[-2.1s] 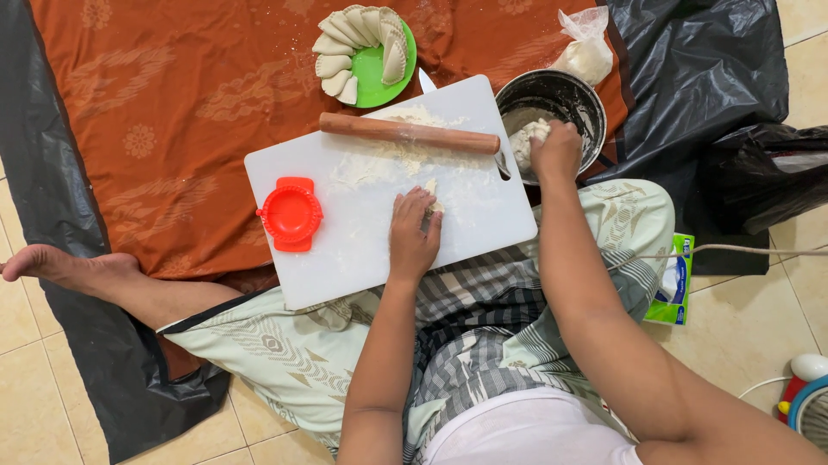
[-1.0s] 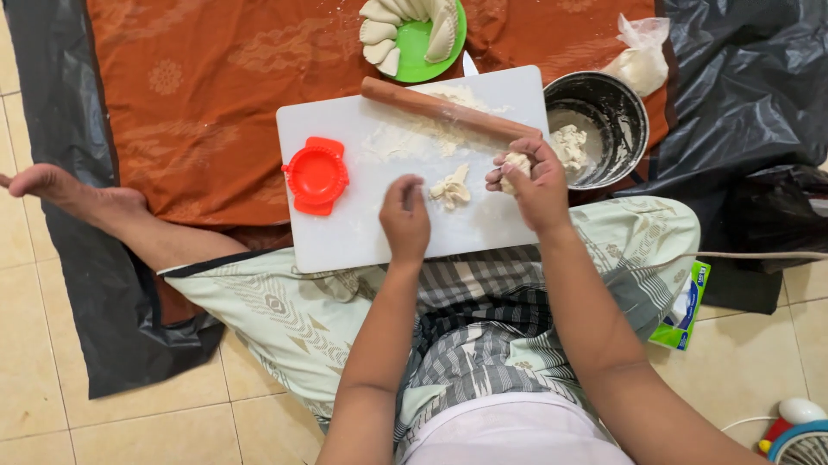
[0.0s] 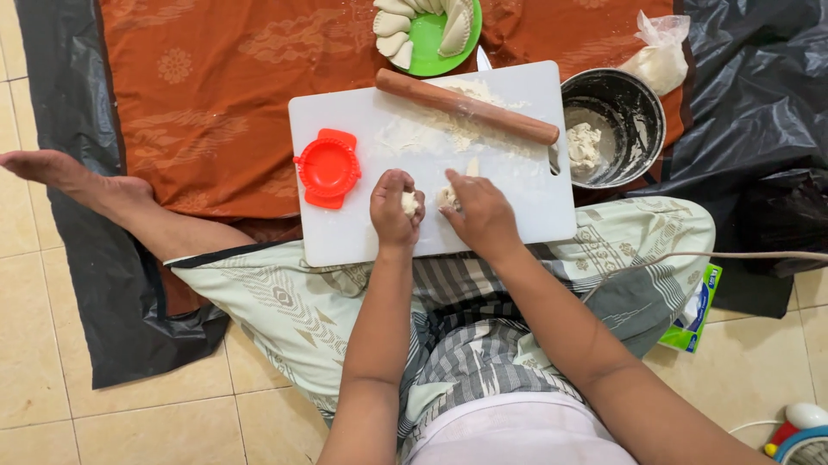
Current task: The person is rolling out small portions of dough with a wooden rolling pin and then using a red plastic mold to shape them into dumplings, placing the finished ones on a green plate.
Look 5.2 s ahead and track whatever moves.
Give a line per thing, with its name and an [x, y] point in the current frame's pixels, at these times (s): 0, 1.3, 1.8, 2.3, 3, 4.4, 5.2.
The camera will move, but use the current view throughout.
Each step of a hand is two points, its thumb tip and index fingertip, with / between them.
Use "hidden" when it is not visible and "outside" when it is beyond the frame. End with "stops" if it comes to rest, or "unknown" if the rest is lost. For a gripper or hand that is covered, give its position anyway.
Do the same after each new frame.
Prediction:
small ball of dough: [410, 203] [419, 195] [401, 193] [402, 197] [401, 200] hidden [454, 228]
ragged dough scrap: [452, 195] [468, 179] [610, 125] hidden hidden hidden hidden
left hand: [394, 170]/[408, 184] [415, 176]/[418, 172] [399, 181]/[402, 167] [400, 189]/[399, 171] [393, 203]/[402, 163] [466, 189]/[458, 174] [412, 162]/[457, 172]
right hand: [440, 209]/[448, 171] [481, 176]/[481, 165] [610, 133]/[627, 118] [532, 135]/[530, 134] [425, 193]/[434, 170] [488, 194]/[483, 201] [477, 292]/[453, 228]

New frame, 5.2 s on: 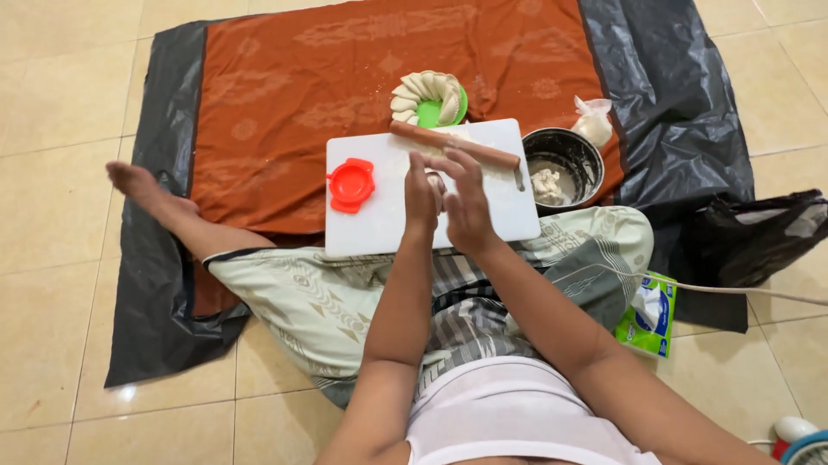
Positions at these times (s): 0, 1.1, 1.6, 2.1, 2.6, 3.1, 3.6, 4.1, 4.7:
small ball of dough: [435, 186] [379, 194] [381, 198] [383, 201] [385, 205] [389, 205] [394, 205] [399, 205] [448, 203]
left hand: [408, 156]/[438, 170] [359, 178]/[381, 185] [394, 177]/[407, 176] [411, 184]/[422, 177] [358, 186]/[382, 192] [396, 178]/[412, 175] [414, 185]/[421, 177] [375, 176]/[399, 188] [407, 182]/[420, 182]
right hand: [447, 193]/[432, 160] [419, 188]/[395, 181] [430, 185]/[419, 197] [457, 171]/[453, 182] [418, 186]/[401, 185] [437, 184]/[424, 194] [449, 176]/[436, 170] [411, 194]/[395, 175] [423, 194]/[444, 182]

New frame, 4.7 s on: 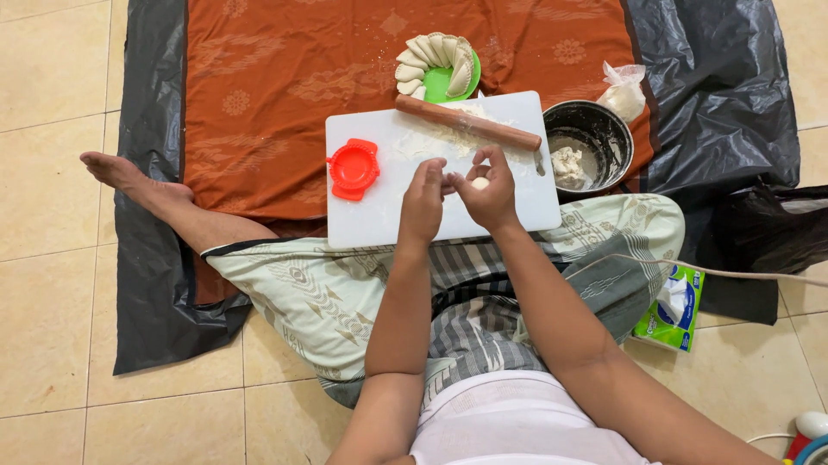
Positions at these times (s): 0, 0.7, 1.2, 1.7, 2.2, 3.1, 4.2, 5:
small ball of dough: [479, 185] [418, 188] [443, 187] [465, 186] [432, 187] hidden [466, 193] [467, 192]
left hand: [435, 162]/[448, 161] [394, 162]/[408, 171] [444, 166]/[446, 158] [452, 164]/[453, 152] [416, 162]/[431, 174] [455, 172]/[456, 150] [420, 158]/[426, 165] [413, 161]/[418, 179]
right hand: [450, 174]/[476, 161] [454, 168]/[435, 166] [470, 162]/[453, 169] [494, 150]/[477, 151] [459, 169]/[439, 165] [477, 161]/[464, 153] [439, 178]/[459, 172] [452, 175]/[434, 163]

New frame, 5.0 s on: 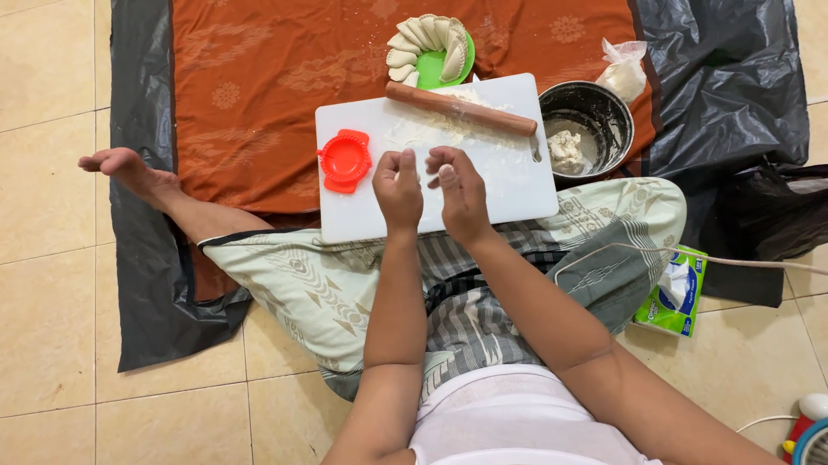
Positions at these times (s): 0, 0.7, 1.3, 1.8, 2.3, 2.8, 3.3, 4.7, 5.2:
small ball of dough: [464, 181] [466, 181] [398, 178] [435, 173] [476, 173] [412, 174] hidden [433, 172] hidden
left hand: [407, 151]/[414, 170] [431, 157]/[429, 154] [375, 163]/[397, 159] [410, 149]/[431, 145] [424, 152]/[432, 153] [391, 154]/[409, 163] [419, 149]/[422, 148] [417, 153]/[428, 155] [423, 152]/[436, 154]
right hand: [446, 165]/[428, 153] [439, 169]/[455, 158] [462, 163]/[433, 138] [448, 172]/[420, 154] [454, 158]/[466, 152] [447, 159]/[427, 144] [452, 167]/[433, 163] [444, 168]/[425, 167] [459, 156]/[458, 163]

